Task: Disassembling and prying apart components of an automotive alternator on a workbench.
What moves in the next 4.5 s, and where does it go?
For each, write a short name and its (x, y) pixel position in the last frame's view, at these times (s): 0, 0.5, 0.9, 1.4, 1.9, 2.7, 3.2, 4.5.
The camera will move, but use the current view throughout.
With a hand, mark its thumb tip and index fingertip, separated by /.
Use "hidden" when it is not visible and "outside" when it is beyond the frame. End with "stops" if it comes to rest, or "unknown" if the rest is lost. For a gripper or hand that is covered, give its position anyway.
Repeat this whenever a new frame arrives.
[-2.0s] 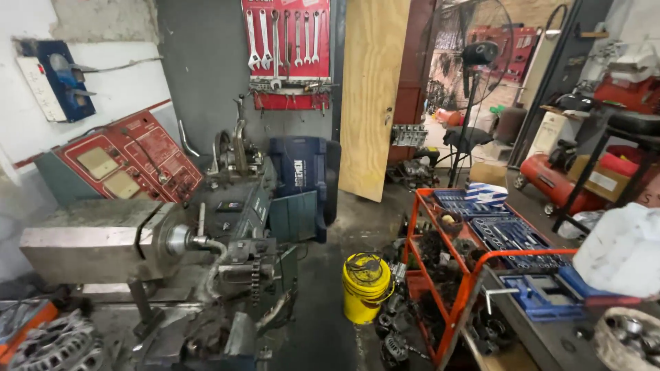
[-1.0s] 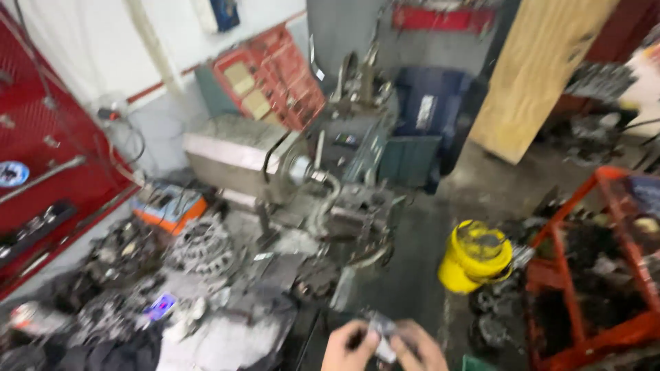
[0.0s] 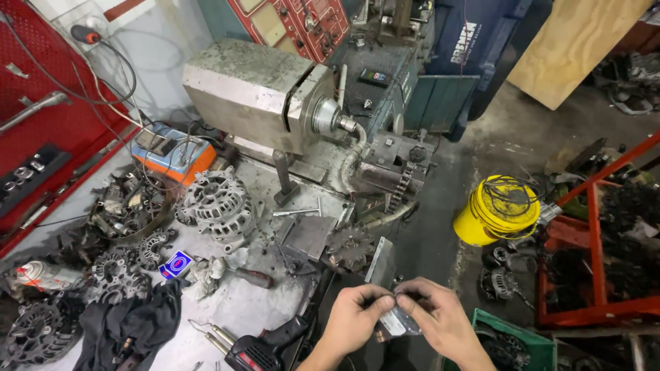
small clear plastic parts bag with label: (397, 317) (375, 303) (305, 294) (272, 260) (207, 289) (265, 223) (287, 235) (319, 231)
copper and black slip ring: (383, 332) (366, 319) (309, 312) (273, 277) (213, 294) (273, 219) (292, 228) hidden
torn strip of clear plastic: hidden hidden (351, 292) (307, 242) (291, 233) (270, 221) stops
left hand: (390, 301)/(393, 299) (374, 276)/(380, 280) (295, 270)/(299, 269) (271, 252)/(276, 247) (196, 271)/(201, 267) (237, 227)/(242, 222) (265, 239)/(269, 232) (308, 225)/(312, 224)
right hand: (401, 300)/(399, 296) (400, 320)/(405, 314) (355, 307)/(358, 302) (287, 219)/(282, 214) (311, 178)/(304, 174) (278, 224)/(279, 220) (299, 224)/(298, 217) (326, 225)/(332, 225)

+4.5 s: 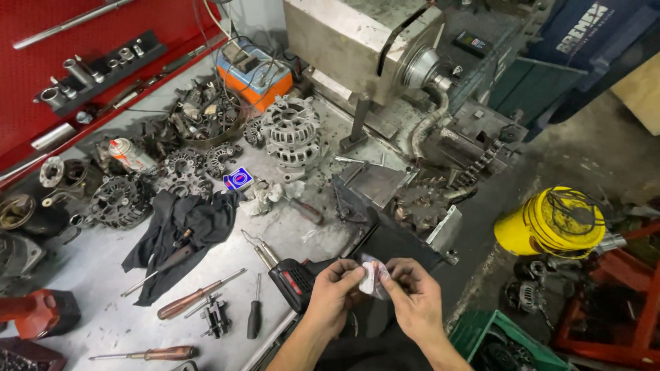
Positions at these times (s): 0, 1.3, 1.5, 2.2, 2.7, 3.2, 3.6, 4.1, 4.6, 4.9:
small clear plastic parts bag with label: (373, 278) (372, 284) (379, 277) (378, 280) (386, 262) (322, 234) (251, 226) stops
copper and black slip ring: hidden hidden hidden hidden (356, 252) (306, 261) (354, 264) (464, 234) (476, 224) (466, 218)
left hand: (360, 270)/(363, 267) (358, 261)/(365, 262) (366, 266)/(379, 265) (371, 274)/(374, 267) (345, 254)/(347, 255) (309, 259)/(311, 257) (357, 271)/(356, 263) (409, 232)/(405, 215) (412, 187)/(408, 181) (412, 173)/(407, 169)
right hand: (384, 276)/(391, 276) (381, 273)/(380, 266) (389, 272)/(391, 264) (385, 268)/(386, 258) (401, 254)/(402, 245) (338, 246)/(336, 222) (368, 273)/(362, 264) (449, 248)/(455, 236) (474, 229)/(471, 219) (465, 223)/(462, 214)

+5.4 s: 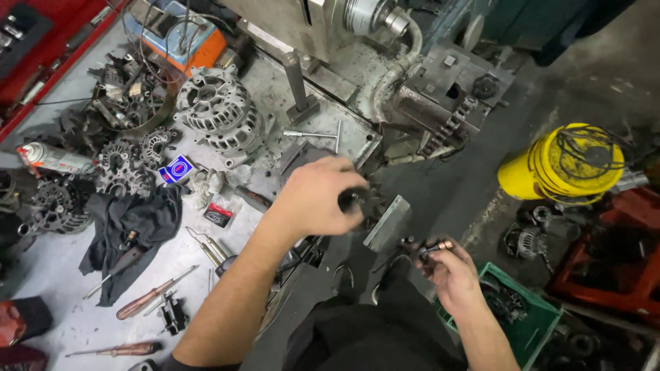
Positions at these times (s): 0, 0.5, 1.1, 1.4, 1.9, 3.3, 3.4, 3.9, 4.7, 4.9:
copper and black slip ring: (436, 247) (438, 226) (441, 201) (449, 193) (443, 171) (433, 160) (433, 161) (448, 173) (442, 187) (443, 194)
left hand: (358, 210)/(359, 188) (358, 196)/(353, 193) (353, 165)/(343, 153) (306, 145)/(292, 125) (282, 160)/(272, 140) (316, 175)/(307, 156) (316, 172)/(306, 155) (326, 156)/(321, 140) (339, 146)/(338, 131) (341, 144)/(337, 131)
right hand: (436, 254)/(434, 247) (438, 229)/(435, 224) (441, 202)/(437, 199) (446, 195)/(439, 190) (441, 173)/(436, 167) (431, 165)/(425, 158) (431, 165)/(425, 159) (444, 177)/(438, 169) (438, 192)/(435, 183) (439, 198)/(435, 185)

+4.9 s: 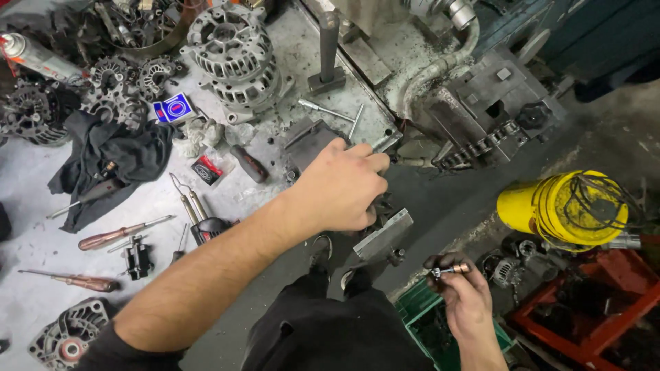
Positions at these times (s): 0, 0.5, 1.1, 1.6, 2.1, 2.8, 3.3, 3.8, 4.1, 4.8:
copper and black slip ring: (451, 269) (423, 243) (388, 222) (393, 224) (388, 225) (355, 198) stops
left hand: (363, 214)/(363, 198) (347, 216)/(352, 200) (369, 241)/(380, 215) (372, 210)/(370, 180) (382, 223)/(393, 206) (367, 217)/(368, 175) (348, 224)/(333, 202) (354, 222)/(347, 204) (348, 230)/(342, 214) (353, 218)/(344, 208)
right hand: (447, 274)/(445, 259) (415, 255)/(426, 234) (386, 236)/(394, 213) (411, 226)/(420, 197) (399, 225)/(395, 198) (436, 182)/(415, 177) (411, 186)/(406, 184) (394, 183)/(390, 181) (396, 206)/(393, 204) (433, 244)/(430, 235)

